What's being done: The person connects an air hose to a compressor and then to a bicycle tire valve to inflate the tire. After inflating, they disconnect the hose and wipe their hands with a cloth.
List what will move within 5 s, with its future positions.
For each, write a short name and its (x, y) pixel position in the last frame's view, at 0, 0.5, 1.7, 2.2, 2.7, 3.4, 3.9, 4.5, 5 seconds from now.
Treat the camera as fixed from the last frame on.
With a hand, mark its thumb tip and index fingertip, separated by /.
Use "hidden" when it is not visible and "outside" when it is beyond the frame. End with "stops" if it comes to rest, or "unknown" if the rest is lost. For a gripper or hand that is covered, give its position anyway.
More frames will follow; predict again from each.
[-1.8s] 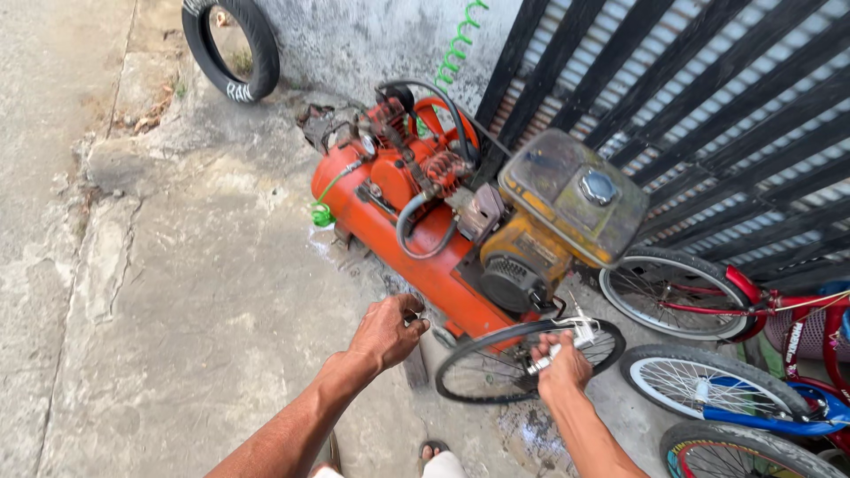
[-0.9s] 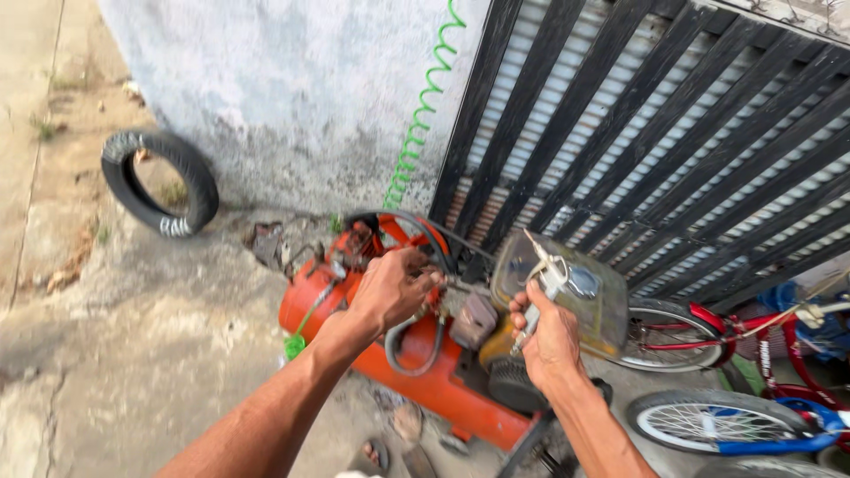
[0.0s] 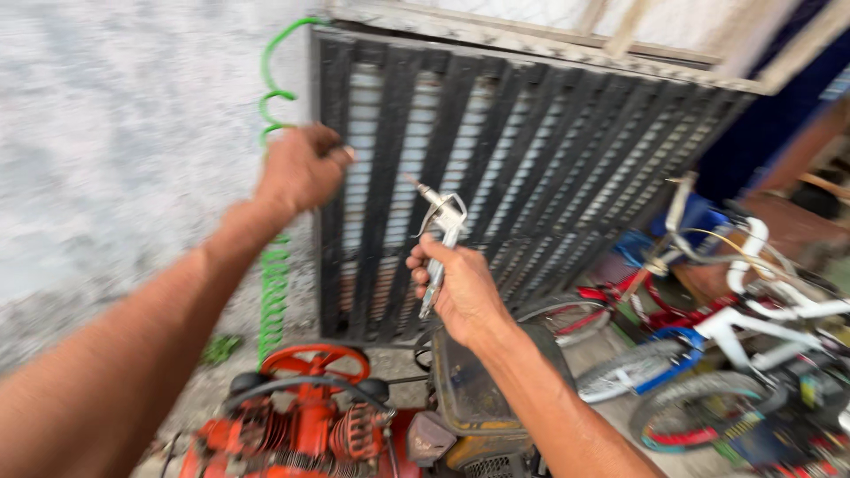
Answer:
silver air blow gun: (446, 228) (409, 98) (390, 48) (378, 81) (145, 141) outside outside outside (590, 435)
green coiled air hose: (275, 266) (263, 192) outside (7, 90) outside outside hidden outside outside
long metal tire inflator chuck: hidden hidden outside hidden hidden (86, 416) outside outside (613, 463)
left hand: (352, 151)/(335, 137) (330, 30)/(306, 21) outside (290, 76)/(281, 67) unknown
right hand: (426, 238)/(417, 252) (409, 141)/(402, 159) (410, 77)/(401, 101) (408, 55)/(407, 63) (189, 107)/(187, 111) (92, 430)/(57, 435) outside outside (539, 404)/(531, 366)

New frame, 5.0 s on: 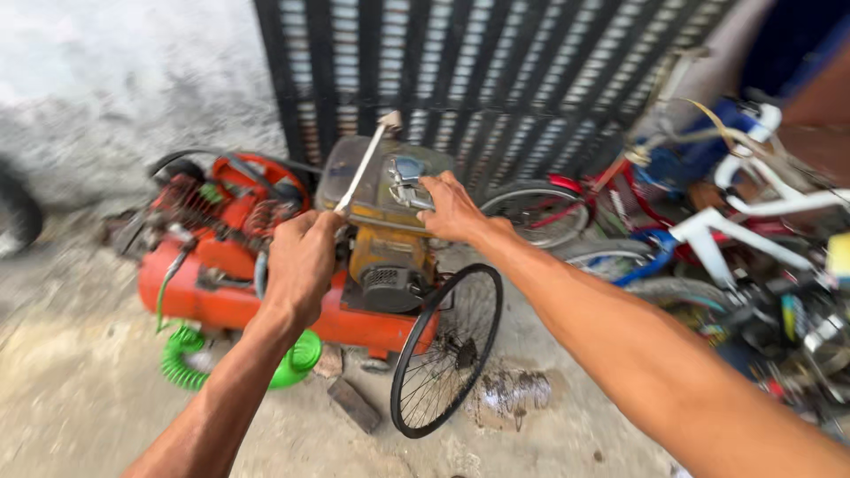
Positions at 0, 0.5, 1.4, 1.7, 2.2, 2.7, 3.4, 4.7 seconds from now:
silver air blow gun: (409, 194) (383, 173) (337, 70) (337, 70) (337, 70) (337, 70) hidden outside
green coiled air hose: (186, 372) (167, 303) (276, 267) (279, 267) (274, 268) (172, 297) (157, 287) (199, 259)
long metal tire inflator chuck: (365, 162) (361, 123) (410, 162) (423, 161) (429, 172) (393, 164) (357, 155) (357, 155)
left hand: (336, 213)/(347, 230) (334, 168)/(344, 191) (386, 181)/(382, 192) (393, 190)/(385, 200) (397, 195)/(398, 197) (367, 200)/(367, 193) (345, 179)/(349, 183) (438, 125)/(441, 129)
right hand: (422, 214)/(423, 182) (410, 213)/(400, 184) (400, 178)/(398, 167) (411, 177)/(413, 171) (416, 190)/(416, 180) (418, 192)/(405, 184) (369, 202)/(345, 190) (509, 29)/(501, 34)

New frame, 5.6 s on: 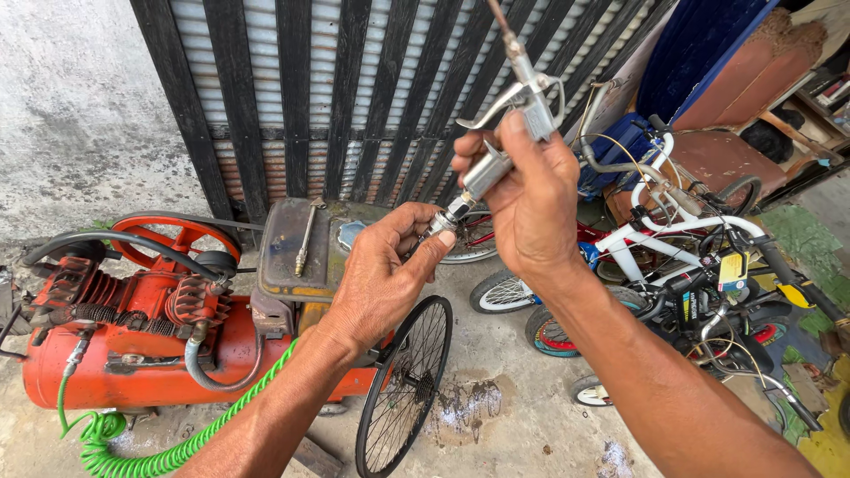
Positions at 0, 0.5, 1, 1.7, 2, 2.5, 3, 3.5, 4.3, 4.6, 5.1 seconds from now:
silver air blow gun: (522, 119) (543, 104) (553, 106) (510, 99) (440, 71) (373, 82) (394, 73) (377, 95) (392, 96) (402, 100) (380, 101)
green coiled air hose: (199, 441) (225, 425) (150, 467) (155, 469) (137, 470) (336, 390) (314, 407) (311, 414) (297, 429) (294, 431) (306, 436)
left hand: (453, 236)/(450, 227) (470, 232)/(461, 212) (473, 234)/(461, 229) (470, 201)/(479, 200) (431, 169)/(441, 169) (416, 167)/(419, 176) (422, 180)/(426, 186) (431, 188)/(429, 188) (444, 173)/(433, 201) (449, 181)/(435, 209) (447, 166)/(440, 198)
right hand: (522, 118)/(496, 133) (585, 88)/(519, 133) (589, 89)/(526, 137) (537, 106)/(476, 105) (444, 242)/(436, 200) (433, 200)/(424, 178) (433, 215)/(417, 208) (435, 225)/(419, 232) (442, 230)/(423, 242) (442, 234)/(421, 245) (449, 230)/(449, 232)

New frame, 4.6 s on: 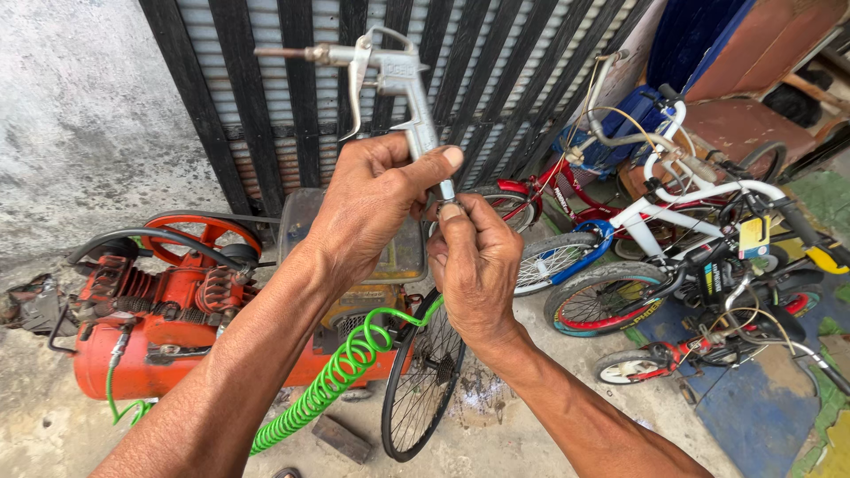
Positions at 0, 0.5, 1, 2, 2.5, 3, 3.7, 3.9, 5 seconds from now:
silver air blow gun: (402, 80) (380, 81) (381, 78) (333, 93) (372, 145) (239, 224) (169, 302) (175, 311) (232, 318)
green coiled air hose: (325, 392) (336, 394) (346, 389) (351, 391) (331, 413) (235, 445) (134, 457) (131, 446) (149, 425)
left hand: (453, 156)/(441, 184) (450, 141)/(446, 172) (447, 140)/(444, 168) (345, 97)/(382, 132) (377, 161)/(413, 194) (238, 268)/(271, 284) (131, 350)/(119, 360) (140, 358)/(117, 359) (140, 365)/(128, 367)
right hand: (450, 208)/(431, 219) (456, 203)/(456, 205) (449, 206)/(449, 212) (404, 228)/(402, 261) (398, 221)/(384, 244) (261, 286)/(259, 286) (175, 339)/(180, 335) (174, 345)/(182, 343) (212, 332)/(222, 334)

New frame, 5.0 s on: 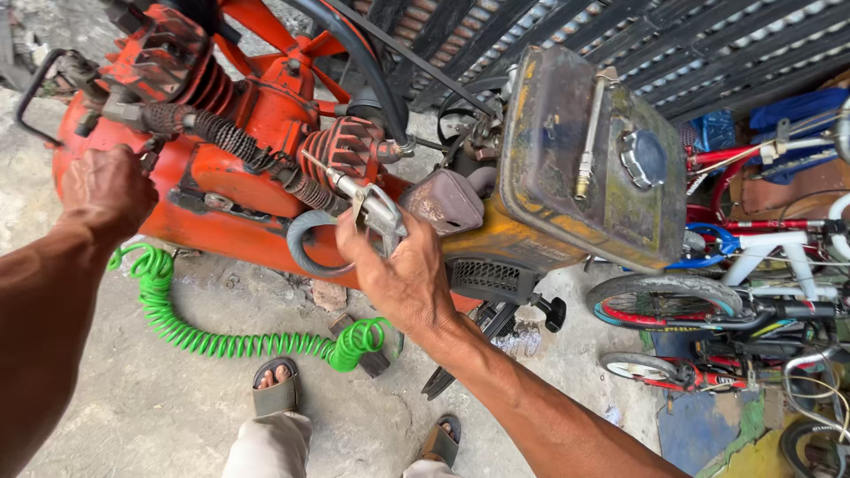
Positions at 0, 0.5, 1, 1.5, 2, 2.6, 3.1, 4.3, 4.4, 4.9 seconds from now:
silver air blow gun: (377, 208) (332, 161) (333, 145) (475, 292) (609, 418) (627, 471) (546, 371) (509, 308) (506, 311) (534, 324)
green coiled air hose: (226, 344) (253, 351) (275, 351) outside outside outside (441, 466) (417, 391) (419, 391) (445, 393)
black spoked bicycle wheel: (478, 339) (478, 339) (478, 339) (478, 339) (478, 339) (478, 339) (478, 339) (472, 309) (472, 306) (484, 315)
left hand: (146, 182)/(127, 177) (138, 186)/(95, 172) (218, 248)/(192, 239) (380, 293)/(350, 278) (544, 418)/(510, 401) (598, 473)/(563, 452) (519, 361)/(502, 349) (469, 319)/(458, 313) (468, 317)/(455, 314) (489, 311)/(487, 311)
right hand: (348, 224)/(349, 226) (311, 173)/(324, 169) (312, 161)/(329, 170) (461, 301)/(447, 289) (607, 436)/(583, 426) outside/(606, 471) (544, 377)/(538, 361) (504, 318)/(504, 307) (503, 320)/(500, 311) (523, 330)/(524, 322)

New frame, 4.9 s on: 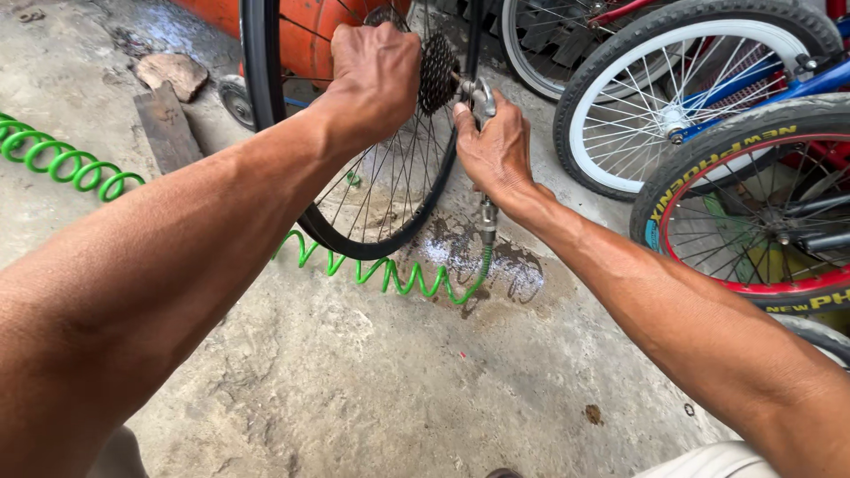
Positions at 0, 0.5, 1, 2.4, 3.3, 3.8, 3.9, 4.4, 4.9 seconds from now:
silver air blow gun: (481, 101) (485, 102) (482, 94) (471, 123) (480, 110) stops
green coiled air hose: (295, 247) (314, 239) (330, 247) (311, 242) stops
black spoked bicycle wheel: (385, 86) (396, 93) (400, 96) (389, 92) stops
left hand: (395, 78)/(392, 77) (422, 83)/(409, 84) (438, 94)/(421, 83) (422, 78)/(406, 71) (423, 87)/(416, 60) (429, 89)/(411, 79) (431, 88)/(411, 81) (423, 89)/(408, 80) (433, 87)/(409, 77)
right hand: (456, 109)/(463, 107) (462, 102)/(469, 105) (463, 95)/(465, 107) (453, 123)/(454, 133) (458, 109)/(457, 122) stops

